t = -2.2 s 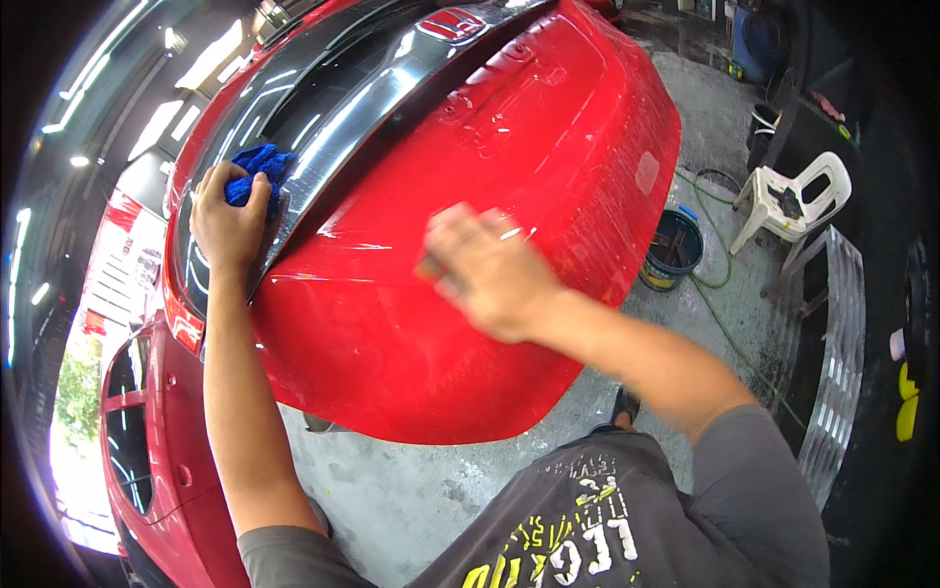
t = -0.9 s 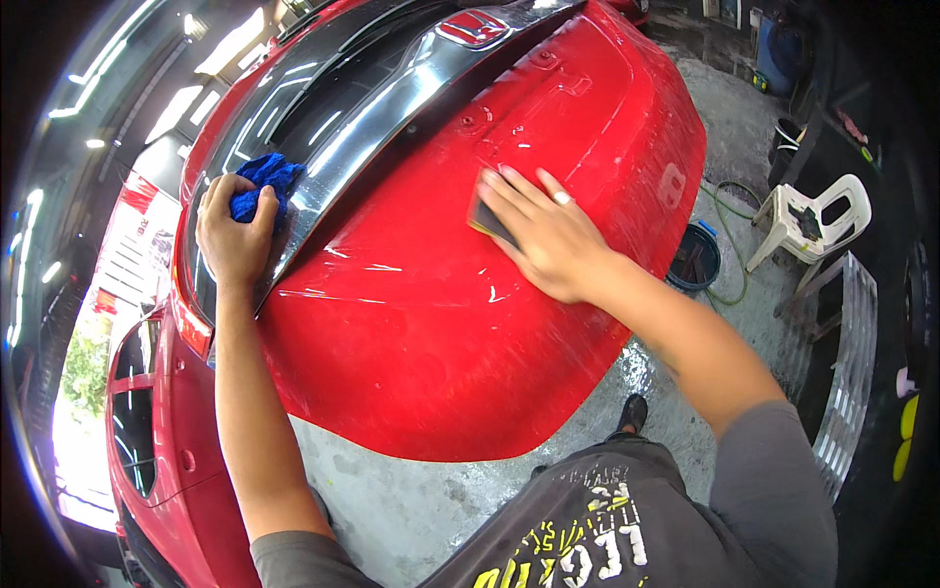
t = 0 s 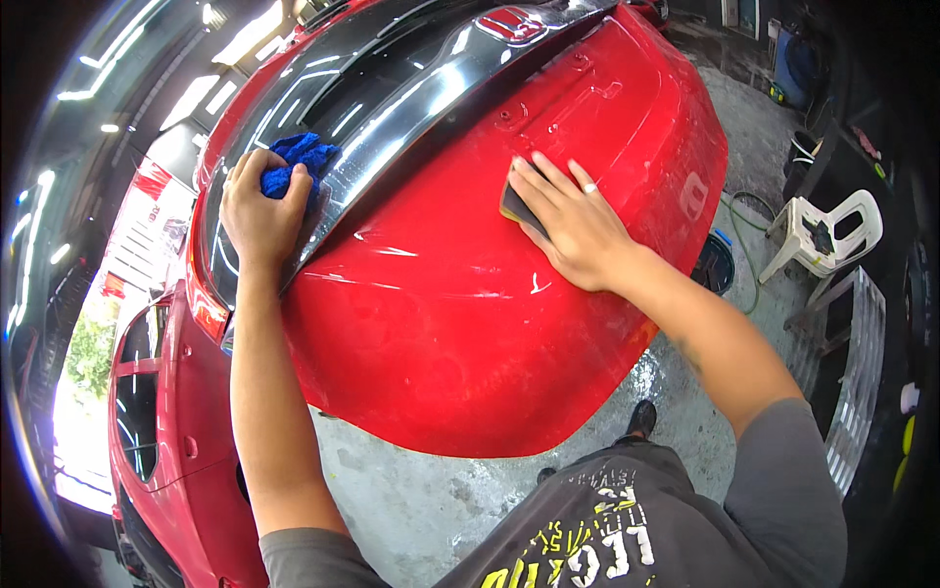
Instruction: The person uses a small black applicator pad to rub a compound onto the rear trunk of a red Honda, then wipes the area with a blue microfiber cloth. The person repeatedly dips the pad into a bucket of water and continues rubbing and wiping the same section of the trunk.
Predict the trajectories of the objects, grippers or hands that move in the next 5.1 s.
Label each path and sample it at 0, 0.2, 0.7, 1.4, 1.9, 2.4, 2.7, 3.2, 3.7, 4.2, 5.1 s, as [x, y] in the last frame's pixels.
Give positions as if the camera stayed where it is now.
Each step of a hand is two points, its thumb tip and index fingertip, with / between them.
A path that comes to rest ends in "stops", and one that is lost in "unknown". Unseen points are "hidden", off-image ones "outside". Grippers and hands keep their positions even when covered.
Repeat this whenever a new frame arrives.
blue microfiber cloth: [297, 163] [305, 158] [303, 156] [302, 156] [294, 162] [295, 157] [306, 148] [305, 145] [300, 158] [288, 166] [524, 240]
black and yellow pad block: [523, 203] [495, 156] [500, 143] [390, 256] [453, 246] [487, 247] [433, 275] [451, 280] [556, 189] [506, 248] [738, 163]
dark sandpaper sheet: [515, 203] [489, 156] [492, 144] [382, 257] [448, 249] [481, 248] [427, 274] [446, 281] [549, 187] [499, 252] [738, 163]
left hand: [297, 166]/[277, 169] [307, 163]/[285, 163] [303, 163]/[283, 163] [307, 162]/[286, 161] [303, 162]/[282, 160] [300, 162]/[278, 156] [302, 164]/[279, 146] [311, 153]/[287, 145] [300, 163]/[280, 160] [288, 175]/[267, 178] [561, 241]/[538, 239]
right hand: [516, 220]/[509, 167] [489, 190]/[488, 136] [478, 188]/[471, 147] [406, 280]/[390, 231] [466, 266]/[449, 218] [493, 284]/[471, 243] [427, 307]/[419, 247] [457, 312]/[435, 262] [564, 217]/[549, 173] [514, 275]/[492, 226] [741, 174]/[728, 154]

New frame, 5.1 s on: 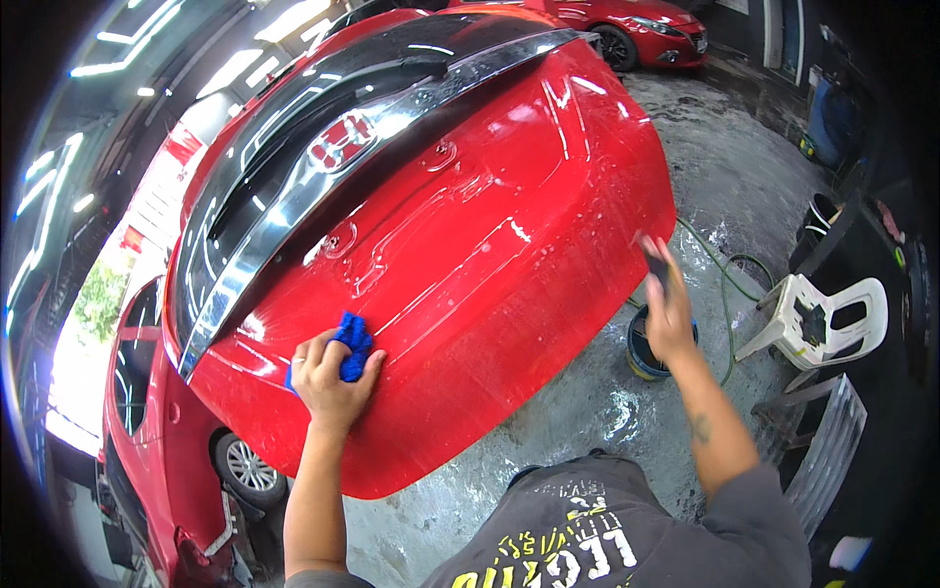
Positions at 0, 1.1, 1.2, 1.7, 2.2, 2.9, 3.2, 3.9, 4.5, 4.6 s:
blue microfiber cloth: [344, 348] [573, 167] [547, 169] [539, 159] stops
black and yellow pad block: [656, 268] [762, 410] [764, 389] [757, 330] [692, 348] [674, 356] [668, 358] [702, 304] [691, 339] [685, 337]
dark sandpaper sheet: [656, 268] [760, 409] [761, 388] [755, 326] [650, 343] [643, 349] [641, 351] [693, 298] [687, 338] [682, 336]
left hand: [380, 350]/[351, 351] [576, 185]/[561, 158] [553, 188]/[533, 159] [636, 240]/[630, 221] [651, 348]/[653, 351] [644, 358]/[639, 355] [642, 351]/[642, 352] [688, 308]/[694, 307] [688, 347]/[688, 336] [687, 349]/[685, 337]
right hand: [652, 284]/[649, 253] [763, 415]/[772, 406] [768, 395]/[775, 386] [758, 335]/[754, 328] [700, 359]/[693, 341] [657, 367]/[661, 371] [664, 358]/[669, 356] [704, 318]/[698, 294] [704, 356]/[689, 325] [700, 353]/[691, 321]

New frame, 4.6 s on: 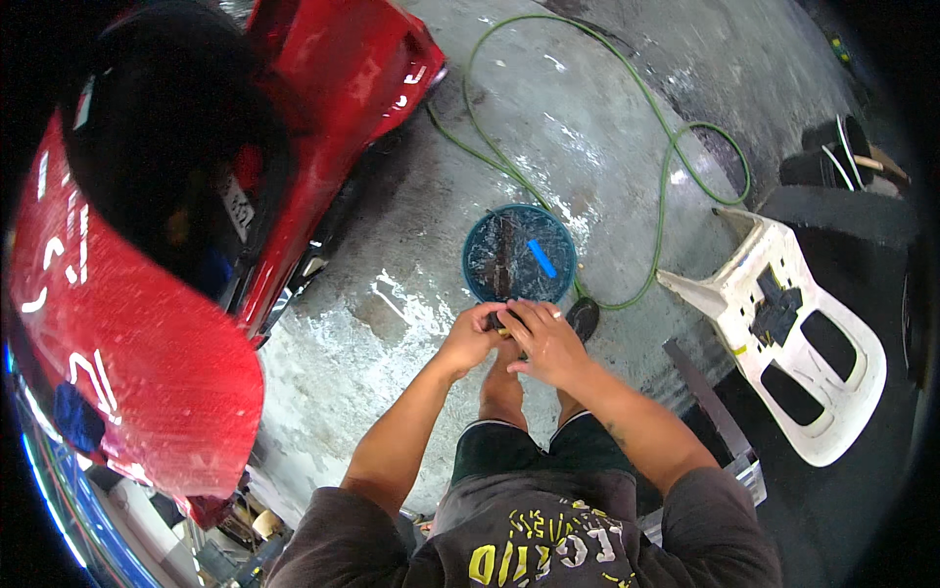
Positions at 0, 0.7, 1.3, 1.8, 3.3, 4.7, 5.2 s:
blue microfiber cloth: [79, 417] [79, 417] [84, 372] [84, 374] [505, 154] hidden hidden
black and yellow pad block: [502, 322] [608, 273] [656, 374] [676, 302] [532, 154] [696, 72] hidden
dark sandpaper sheet: [496, 320] [606, 273] [652, 373] [672, 301] [529, 155] [696, 72] hidden
left hand: [508, 335]/[514, 310] [104, 404]/[55, 414] [101, 357]/[72, 363] [97, 360]/[73, 368] [511, 157]/[494, 146] unknown
right hand: [517, 360]/[506, 313] [616, 293]/[617, 257] [651, 389]/[668, 370] [667, 320]/[689, 289] [543, 165]/[536, 140] [687, 77]/[689, 64] unknown

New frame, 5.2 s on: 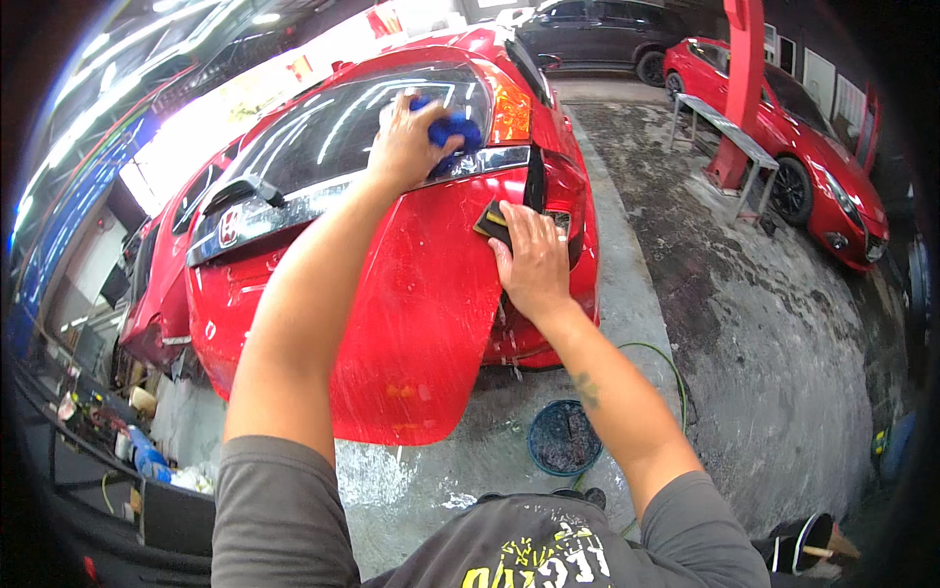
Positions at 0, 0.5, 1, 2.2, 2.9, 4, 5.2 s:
blue microfiber cloth: [445, 128] [446, 146] [450, 142] [447, 145] [438, 145] [442, 141] [396, 148]
black and yellow pad block: [498, 223] [499, 256] [511, 233] [522, 191] [472, 201] [472, 200] [459, 281]
dark sandpaper sheet: [489, 222] [491, 254] [503, 232] [515, 190] [465, 204] [467, 203] [452, 283]
left hand: [463, 142]/[448, 104] [461, 178]/[443, 120] [460, 177]/[441, 119] [453, 179]/[434, 119] [439, 159]/[423, 123] [441, 147]/[423, 119] [393, 153]/[375, 126]
right hand: [495, 250]/[506, 209] [503, 263]/[513, 224] [511, 252]/[516, 214] [521, 222]/[526, 181] [493, 219]/[471, 184] [489, 214]/[465, 180] [480, 282]/[453, 251]

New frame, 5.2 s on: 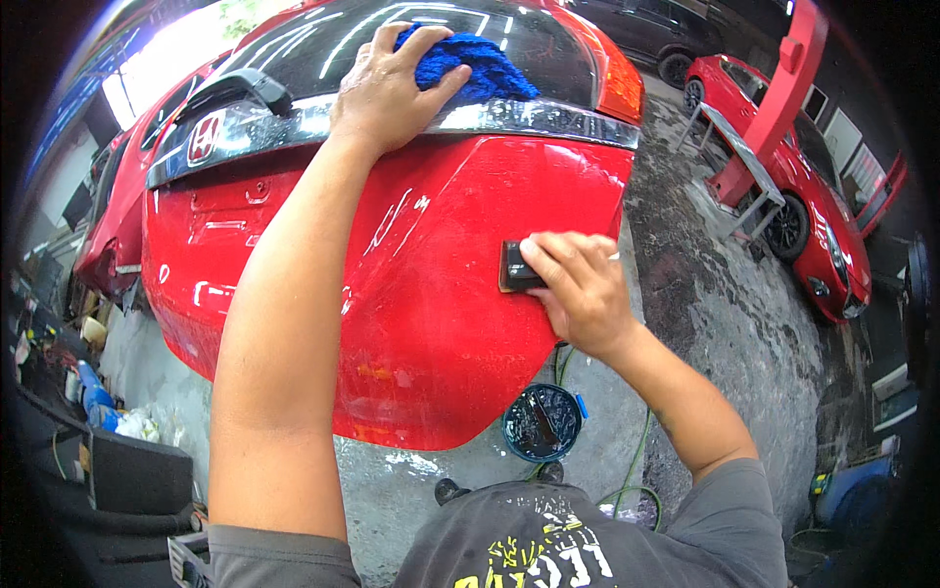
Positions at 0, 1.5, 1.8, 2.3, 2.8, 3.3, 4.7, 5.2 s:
black and yellow pad block: [523, 266] [581, 266] [569, 278] [601, 203] [616, 178] [617, 169] [485, 178] [530, 218]
dark sandpaper sheet: [513, 268] [571, 262] [560, 272] [592, 197] [608, 173] [609, 168] [476, 175] [519, 215]
left hand: [462, 73]/[445, 32] [449, 72]/[434, 33] [444, 71]/[427, 33] [445, 70]/[430, 32] [443, 71]/[430, 33] [440, 75]/[425, 37] [472, 79]/[448, 33] [476, 78]/[454, 33]
right hand: [543, 271]/[530, 228] [572, 291]/[595, 244] [565, 286]/[591, 240] [588, 234]/[614, 193] [603, 210]/[629, 170] [614, 194]/[613, 148] [486, 216]/[492, 161] [528, 240]/[529, 186]

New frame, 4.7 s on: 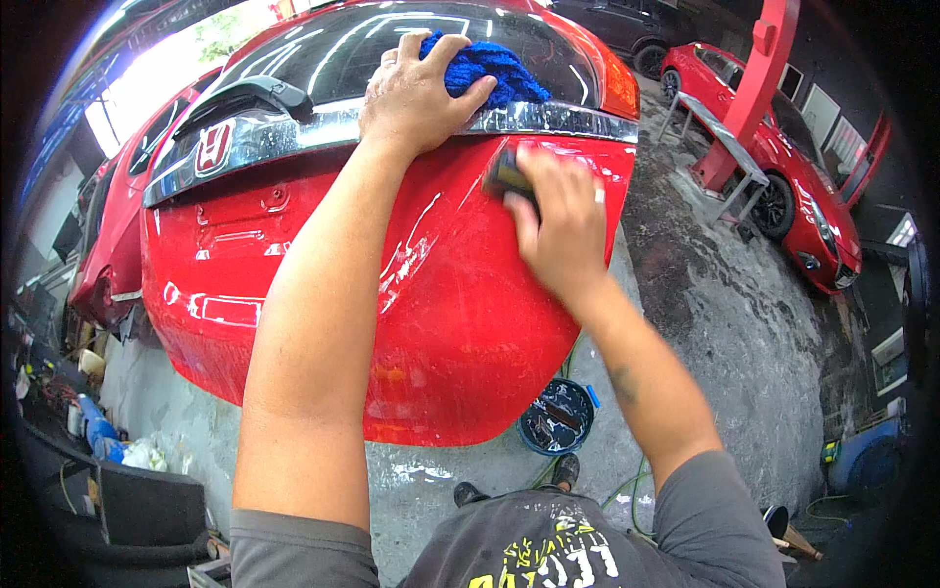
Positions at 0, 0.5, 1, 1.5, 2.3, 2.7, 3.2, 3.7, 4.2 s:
black and yellow pad block: [510, 176] [553, 211] [551, 161] [498, 161] [447, 279] [581, 209] [600, 150] [501, 230] [453, 238]
dark sandpaper sheet: [501, 173] [542, 209] [541, 161] [488, 162] [443, 281] [571, 208] [591, 145] [492, 227] [446, 236]
right hand: [511, 212]/[518, 160] [550, 232]/[552, 182] [559, 184]/[546, 138] [528, 181]/[509, 136] [487, 268]/[462, 244] [585, 228]/[584, 183] [577, 168]/[598, 137] [511, 233]/[518, 198] [468, 240]/[465, 215]

